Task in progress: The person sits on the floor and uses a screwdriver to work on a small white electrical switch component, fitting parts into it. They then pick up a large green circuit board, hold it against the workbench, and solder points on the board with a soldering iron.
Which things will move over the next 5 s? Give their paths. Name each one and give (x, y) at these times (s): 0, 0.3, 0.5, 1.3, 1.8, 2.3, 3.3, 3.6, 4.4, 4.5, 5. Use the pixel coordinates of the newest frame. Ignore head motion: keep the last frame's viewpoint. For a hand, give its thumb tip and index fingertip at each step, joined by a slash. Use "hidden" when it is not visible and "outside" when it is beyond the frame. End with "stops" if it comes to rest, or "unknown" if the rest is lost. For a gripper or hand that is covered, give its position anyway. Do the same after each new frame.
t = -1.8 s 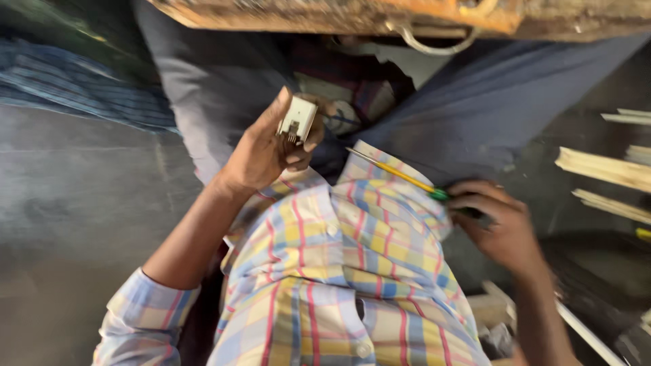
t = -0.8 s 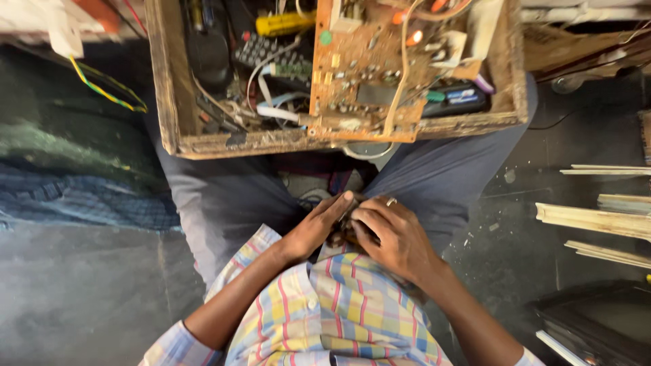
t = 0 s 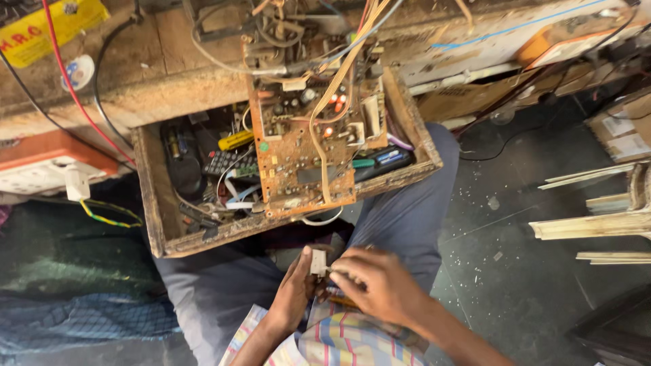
small white switch component: (318, 262) (313, 261) (307, 259) (294, 257) (298, 253) (302, 254) (302, 252) (301, 250) (301, 256) stops
small black part with metal pins: hidden hidden hidden (312, 264) (327, 256) hidden hidden hidden hidden hidden hidden
left hand: (304, 250)/(327, 254) (300, 246)/(327, 254) (294, 247)/(321, 252) (280, 250)/(310, 228) (288, 251)/(305, 230) (292, 255)/(310, 230) (295, 255)/(309, 230) (283, 243)/(311, 227) (289, 242)/(319, 249) (290, 243)/(319, 249) (287, 246)/(315, 253)
right hand: (334, 275)/(336, 265) (442, 71)/(444, 72) (444, 10)/outside (317, 275)/(320, 260) (326, 264)/(332, 256) (302, 270)/(314, 264) (314, 280)/(317, 268) (312, 273)/(318, 264) outside outside outside

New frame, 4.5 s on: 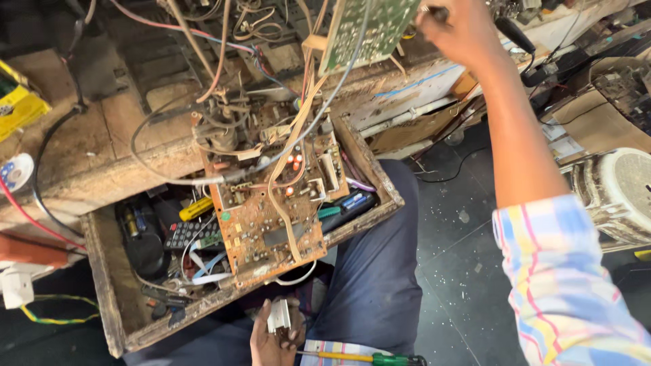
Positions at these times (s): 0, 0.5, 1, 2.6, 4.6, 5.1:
small white switch component: (279, 316) (276, 318) (277, 316) (279, 314) (295, 306) (300, 300)
left hand: (265, 303)/(296, 305) (262, 306)/(293, 308) (264, 300)/(293, 303) (265, 300)/(296, 301) (278, 296)/(308, 302) (285, 294)/(307, 309)
right hand: (423, 26)/(417, 17) (401, 37)/(411, 22) (421, 7)/(421, 8) (410, 16)/(420, 22) unknown

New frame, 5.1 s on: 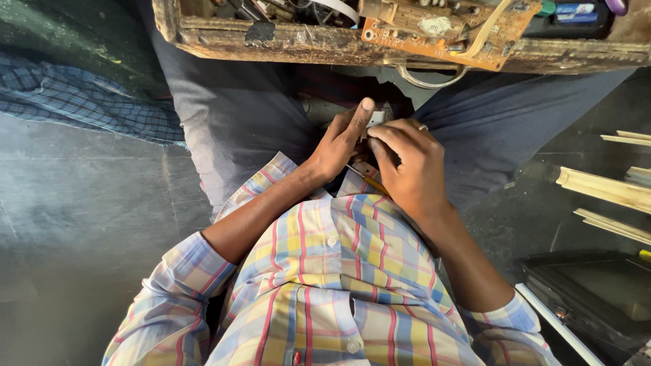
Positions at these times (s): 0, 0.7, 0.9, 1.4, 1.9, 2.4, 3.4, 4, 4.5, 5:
small white switch component: (375, 120) (375, 121) (373, 121) (355, 109) (363, 114) (369, 115) (371, 115) (374, 114) (390, 101) (391, 88)
small black part with metal pins: hidden (369, 140) (368, 137) (355, 124) (357, 126) (361, 129) (365, 131) hidden hidden hidden
left hand: (365, 103)/(374, 133) (364, 102)/(375, 134) (360, 100)/(377, 133) (337, 83)/(395, 112) (347, 88)/(379, 114) (355, 94)/(379, 120) (361, 100)/(382, 112) (382, 147)/(383, 96) (395, 131)/(388, 82) (401, 116)/(399, 60)
right hand: (373, 137)/(373, 125) (371, 152)/(373, 130) (374, 150)/(379, 125) (354, 151)/(356, 138) (377, 144)/(379, 140) (377, 128)/(376, 122) (374, 125)/(371, 119) (377, 119)/(386, 114) (395, 115)/(403, 117) (386, 77)/(388, 78)

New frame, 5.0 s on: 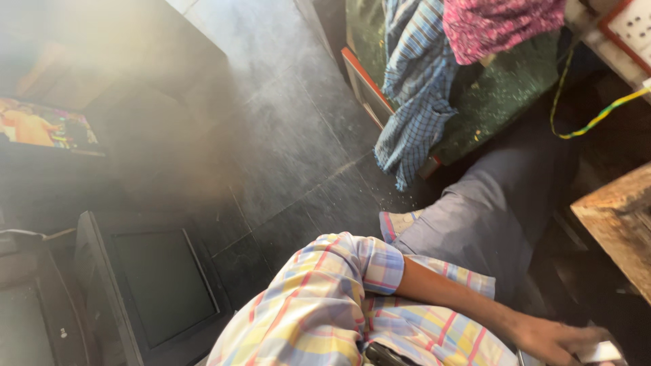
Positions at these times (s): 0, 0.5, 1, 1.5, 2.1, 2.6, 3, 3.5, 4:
small white switch component: (602, 352) (606, 363) (613, 355) (608, 361) (600, 358) (599, 357) (598, 360) outside outside
small black part with metal pins: hidden hidden (606, 365) outside (588, 360) (585, 362) (582, 364) outside outside
left hand: outside/(634, 345) outside outside outside outside/(626, 363) outside/(624, 362) outside/(627, 364) outside outside
right hand: (598, 337)/(598, 338) outside outside outside outside outside outside outside outside

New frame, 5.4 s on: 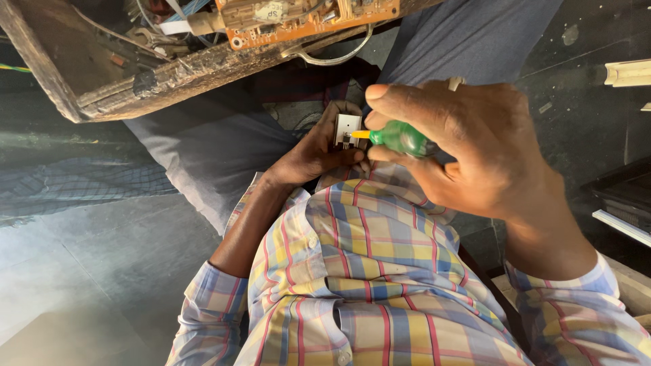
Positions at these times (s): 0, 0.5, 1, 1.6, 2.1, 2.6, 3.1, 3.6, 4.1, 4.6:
small white switch component: (348, 129) (347, 130) (347, 129) (345, 126) (343, 123) (333, 113) (312, 104) (317, 108) (315, 106) (313, 105)
green and yellow screwdriver: (378, 136) (380, 131) (378, 128) (374, 108) (372, 122) (366, 144) (377, 167) (378, 162) (376, 165) (383, 166)
small black part with metal pins: (346, 141) (346, 141) (346, 140) (344, 137) (344, 135) (334, 127) (318, 118) (323, 122) hidden hidden
left hand: (362, 153)/(361, 120) (361, 155)/(359, 117) (362, 157)/(361, 121) (335, 130)/(356, 114) (335, 132)/(354, 106) (329, 140)/(340, 95) (315, 134)/(317, 80) (316, 135)/(325, 84) (322, 121)/(319, 86) (314, 124)/(320, 83)
right hand: (371, 162)/(386, 95) (369, 161)/(392, 84) (362, 147)/(384, 83) (358, 125)/(382, 46) (363, 146)/(375, 71) (365, 176)/(377, 136) (397, 197)/(408, 186) (398, 191)/(410, 183) (393, 196)/(410, 186) (399, 189)/(423, 178)

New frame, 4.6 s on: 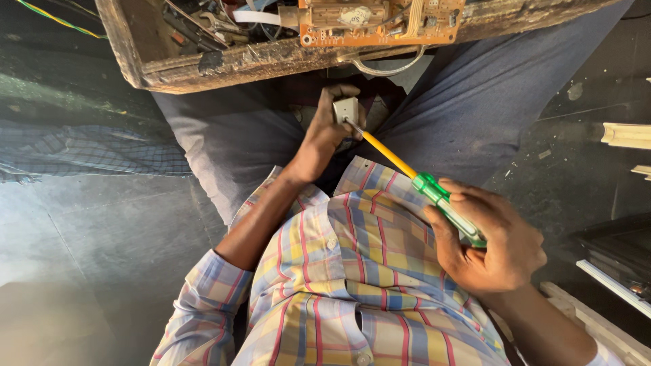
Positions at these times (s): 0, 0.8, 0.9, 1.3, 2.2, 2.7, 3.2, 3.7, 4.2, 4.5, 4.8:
small white switch component: (346, 112) (338, 105) (339, 106) (348, 113) (353, 115) (351, 116) (351, 114) (351, 113) (319, 112) (253, 116) (246, 109)
green and yellow screwdriver: (417, 178) (421, 173) (424, 169) (420, 167) (408, 169) (404, 167) (407, 164) (411, 163) (392, 185) (324, 167) (315, 159)
left hand: (345, 130)/(356, 92) (327, 112)/(347, 85) (330, 114)/(347, 85) (341, 130)/(356, 91) (348, 131)/(361, 100) (347, 132)/(361, 99) (348, 131)/(360, 98) (344, 129)/(355, 97) (317, 139)/(302, 99) (267, 140)/(228, 100) (261, 141)/(216, 89)
right hand: (428, 202)/(458, 194) (443, 201)/(475, 190) (444, 196)/(480, 184) (441, 191)/(477, 179) (412, 201)/(447, 180) (414, 202)/(431, 183) (417, 198)/(437, 177) (424, 182)/(454, 171) (397, 206)/(397, 173) (344, 191)/(325, 169) (330, 180)/(319, 157)

